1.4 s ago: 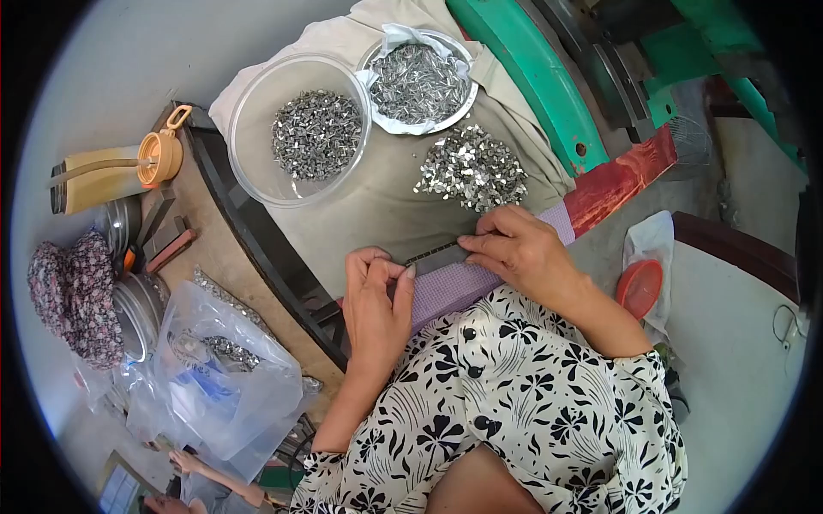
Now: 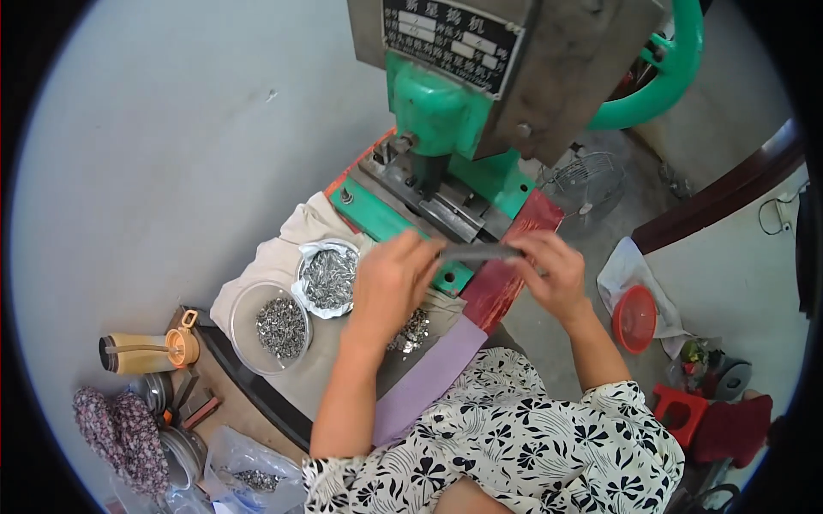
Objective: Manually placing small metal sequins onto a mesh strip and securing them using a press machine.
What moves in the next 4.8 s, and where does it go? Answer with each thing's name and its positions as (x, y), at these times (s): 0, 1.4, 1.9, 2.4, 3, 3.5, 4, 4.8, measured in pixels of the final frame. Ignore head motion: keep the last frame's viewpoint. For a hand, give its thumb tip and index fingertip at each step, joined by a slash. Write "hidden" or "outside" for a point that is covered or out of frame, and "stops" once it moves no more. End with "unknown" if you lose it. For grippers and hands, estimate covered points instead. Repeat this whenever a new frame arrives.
slotted dark metal jig bar: (478, 252) (461, 221) (453, 220) (457, 224) (455, 225) (450, 225) (435, 209) hidden
thin flat metal cover strip: (478, 253) (461, 220) (453, 219) (457, 223) (455, 224) (450, 224) (435, 208) hidden
left hand: (431, 269)/(431, 253) (459, 272)/(475, 235) (457, 269)/(476, 237) (489, 261)/(413, 198) (469, 257)/(409, 200) (467, 251)/(417, 202) (448, 220)/(401, 176) unknown
right hand: (513, 261)/(515, 243) (495, 251)/(489, 230) (469, 197)/(467, 194) (471, 198)/(468, 194) (571, 165)/(587, 152) (701, 62)/(688, 52) (687, 3)/(686, 1) (695, 43)/(695, 35)

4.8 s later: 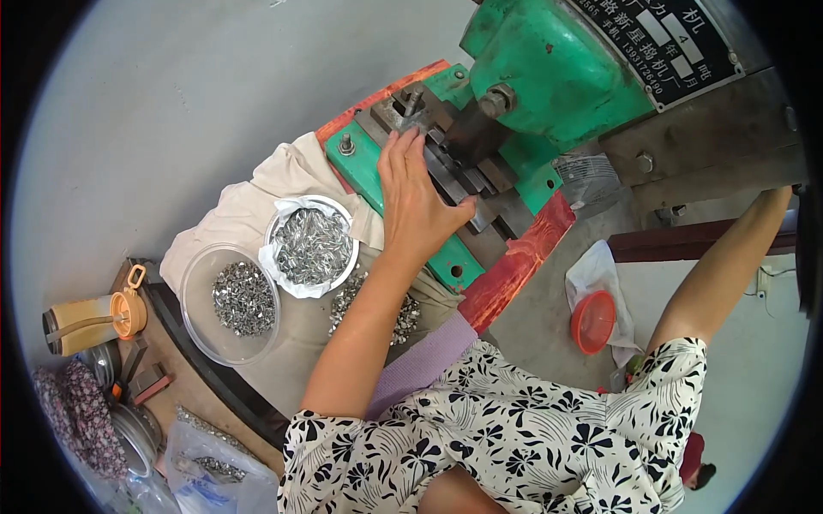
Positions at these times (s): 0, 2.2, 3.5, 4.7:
slotted dark metal jig bar: hidden (538, 250) (275, 322) (385, 372)
thin flat metal cover strip: hidden (540, 249) (402, 337) (439, 312)
right hand: (761, 121)/(761, 113) (553, 279)/(555, 264) (425, 314)/(427, 308) (398, 353)/(399, 347)

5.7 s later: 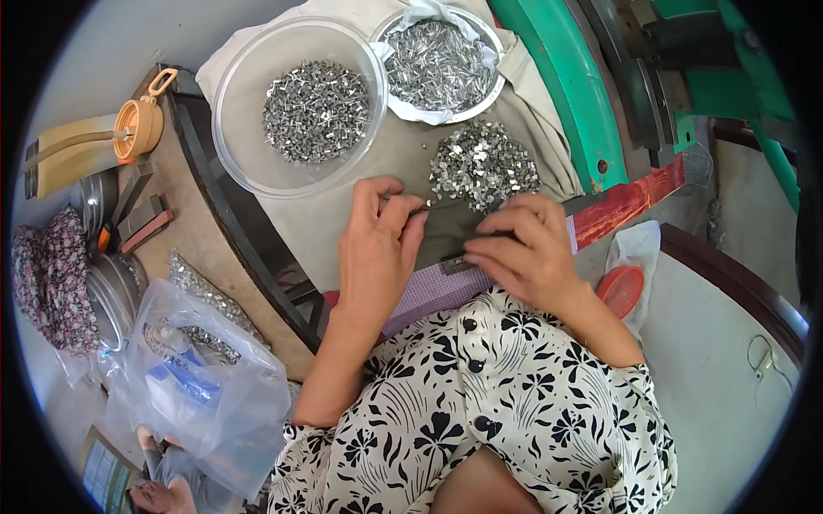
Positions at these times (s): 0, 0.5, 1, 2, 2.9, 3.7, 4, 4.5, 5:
left hand: (417, 218)/(413, 204) (420, 211)/(416, 199) (424, 213)/(422, 205) (413, 222)/(409, 212) (418, 219)/(412, 210) (443, 276)/(444, 267) (450, 280)/(444, 262) (411, 205)/(409, 188) (411, 224)/(407, 217)
right hand: (476, 256)/(473, 243) (448, 201)/(451, 191) (482, 261)/(483, 248) (471, 229)/(475, 221) (472, 278)/(467, 270) (487, 255)/(485, 247) (465, 205)/(463, 194) (479, 214)/(477, 205) (459, 207)/(459, 195)

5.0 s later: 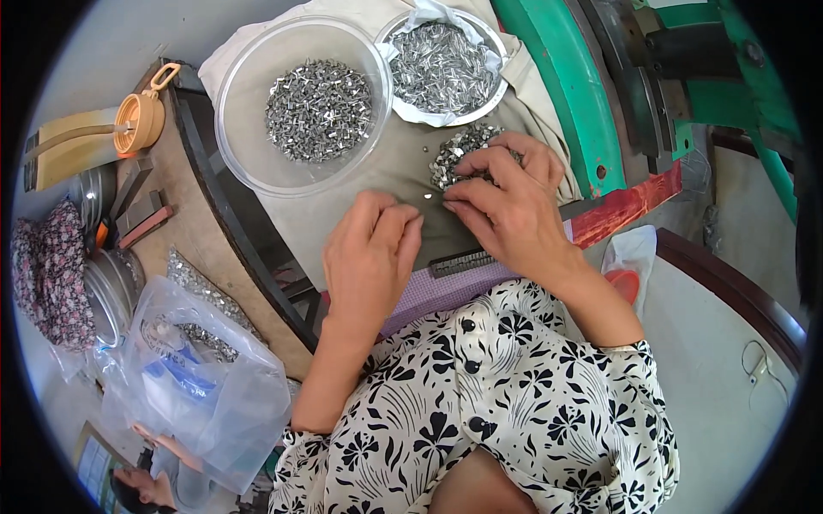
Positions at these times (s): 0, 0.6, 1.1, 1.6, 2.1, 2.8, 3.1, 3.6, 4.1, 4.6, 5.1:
left hand: (411, 225)/(406, 217) (416, 249)/(415, 240) (449, 281)/(449, 268) (451, 279)/(447, 266) (464, 272)/(462, 259) (461, 275)/(462, 256) (448, 280)/(447, 258) (459, 271)/(464, 261) (453, 276)/(454, 262) (453, 278)/(452, 259) (457, 271)/(461, 263)
right hand: (459, 209)/(459, 198) (440, 203)/(439, 194) (459, 204)/(455, 194) (486, 250)/(484, 240) (464, 213)/(469, 205) (494, 242)/(491, 229) (479, 232)/(478, 228) (473, 231)/(475, 226) (484, 247)/(486, 242) (485, 230)/(484, 219) (487, 250)/(490, 245)

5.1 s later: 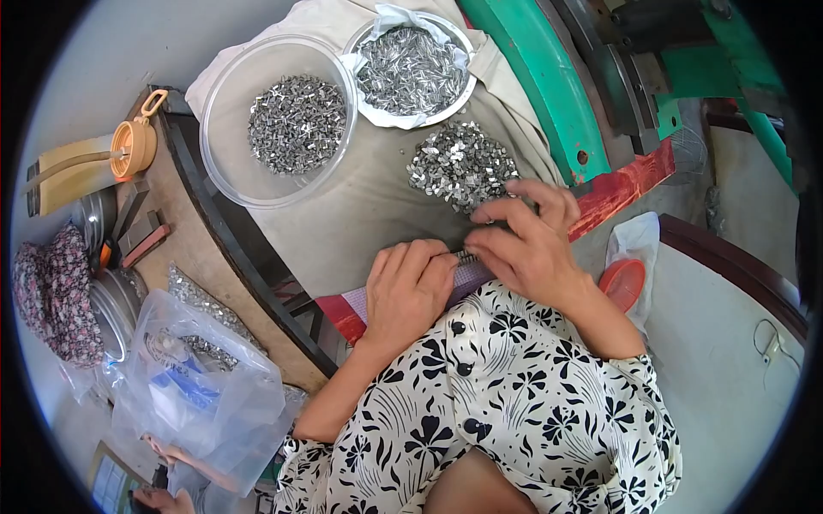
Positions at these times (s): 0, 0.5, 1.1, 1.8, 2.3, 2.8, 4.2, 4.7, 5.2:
slotted dark metal jig bar: (460, 258) (461, 257) (460, 258) (466, 256) (463, 257) (459, 256) (443, 263) stops
left hand: (447, 271)/(449, 261) (447, 272)/(449, 264) (449, 275)/(444, 258) (452, 269)/(452, 262) (449, 272)/(448, 260) (447, 276)/(442, 254) (440, 258)/(440, 250) (417, 232)/(415, 223) (425, 240)/(414, 231)
right hand: (474, 247)/(477, 242) (463, 218)/(464, 209) (467, 229)/(462, 219) (483, 246)/(479, 235) (483, 242)/(488, 234) (481, 282)/(473, 276) (486, 238)/(481, 225) (459, 215)/(458, 207) (458, 216)/(459, 207)

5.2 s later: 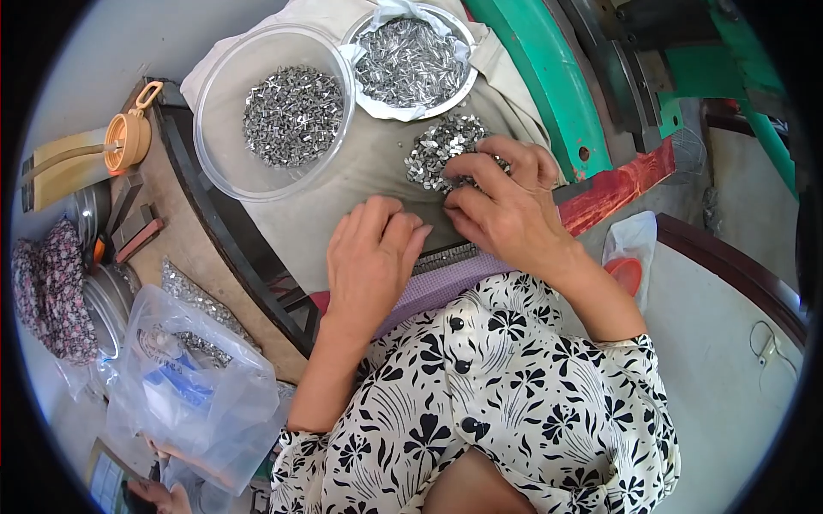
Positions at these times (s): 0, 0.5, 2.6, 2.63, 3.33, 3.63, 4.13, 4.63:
slotted dark metal jig bar: (442, 258) (464, 250) (453, 252) (450, 254) (435, 262) (446, 248) stops
left hand: (422, 235)/(412, 226) (459, 263)/(454, 252) (433, 276)/(430, 258) (430, 278)/(425, 259) (393, 289)/(387, 268) (404, 275)/(399, 254) (422, 271)/(417, 256) (412, 273)/(405, 252)
right hand: (457, 211)/(458, 202) (458, 213)/(456, 203) (483, 262)/(478, 253) (485, 261)/(481, 251) (488, 263)/(485, 243) (498, 251)/(497, 234) stops

